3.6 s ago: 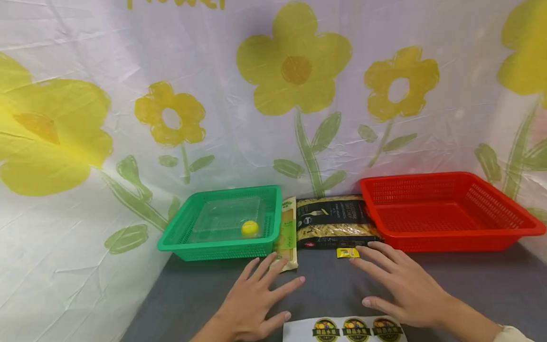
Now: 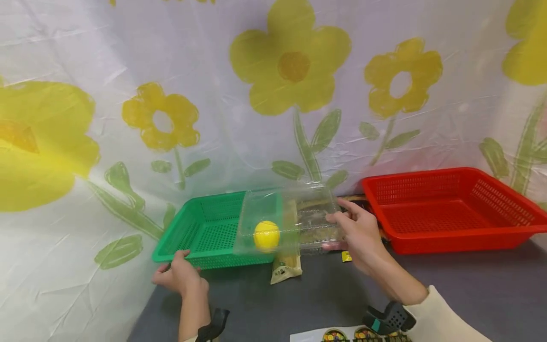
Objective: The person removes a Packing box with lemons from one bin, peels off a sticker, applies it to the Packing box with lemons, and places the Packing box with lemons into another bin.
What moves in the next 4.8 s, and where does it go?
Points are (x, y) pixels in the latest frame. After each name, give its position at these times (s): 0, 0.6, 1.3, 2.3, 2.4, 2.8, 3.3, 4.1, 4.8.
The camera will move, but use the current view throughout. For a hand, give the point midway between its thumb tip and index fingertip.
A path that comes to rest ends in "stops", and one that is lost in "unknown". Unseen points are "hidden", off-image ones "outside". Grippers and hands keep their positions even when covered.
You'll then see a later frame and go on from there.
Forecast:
clear plastic box with a lemon: (286, 220) (330, 241) (346, 268) (350, 276) stops
round black and gold sticker: (334, 336) (334, 336) (334, 336) (334, 336) (334, 336) (334, 336) (337, 340) outside outside
left hand: (171, 255) (269, 232) (288, 263) (287, 272) (287, 278) (314, 340) outside stops
right hand: (325, 205) (367, 229) (382, 257) (383, 260) (386, 256) (339, 323) (327, 341) outside outside

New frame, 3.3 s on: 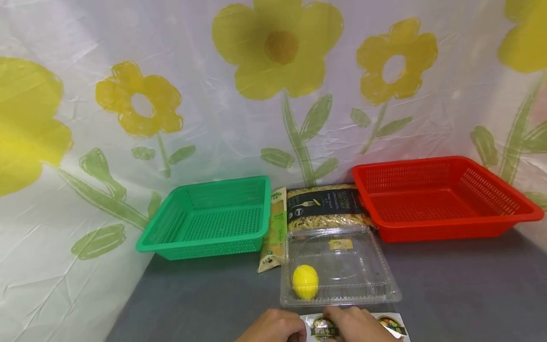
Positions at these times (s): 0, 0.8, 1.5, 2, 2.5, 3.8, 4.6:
round black and gold sticker: (322, 329) (323, 333) (327, 338) (326, 289) (331, 257) stops
left hand: (297, 340) (298, 340) outside (307, 280) (315, 255) (289, 241) (283, 251)
right hand: (312, 330) (315, 333) (317, 340) (319, 284) (327, 250) (323, 242) (363, 246)

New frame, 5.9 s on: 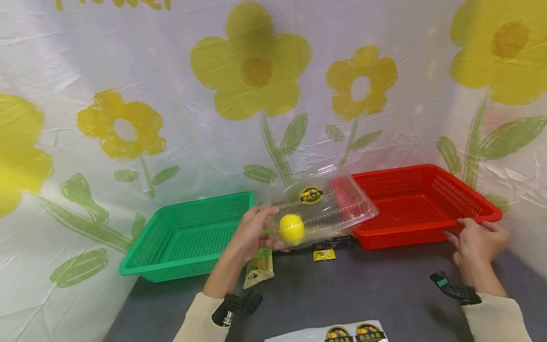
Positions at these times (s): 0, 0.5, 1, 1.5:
clear plastic box with a lemon: (318, 207) (373, 188) (397, 198) (402, 202)
round black and gold sticker: (311, 196) (366, 174) (398, 189) (400, 195)
left hand: (270, 207) (326, 185) (358, 195) (361, 192)

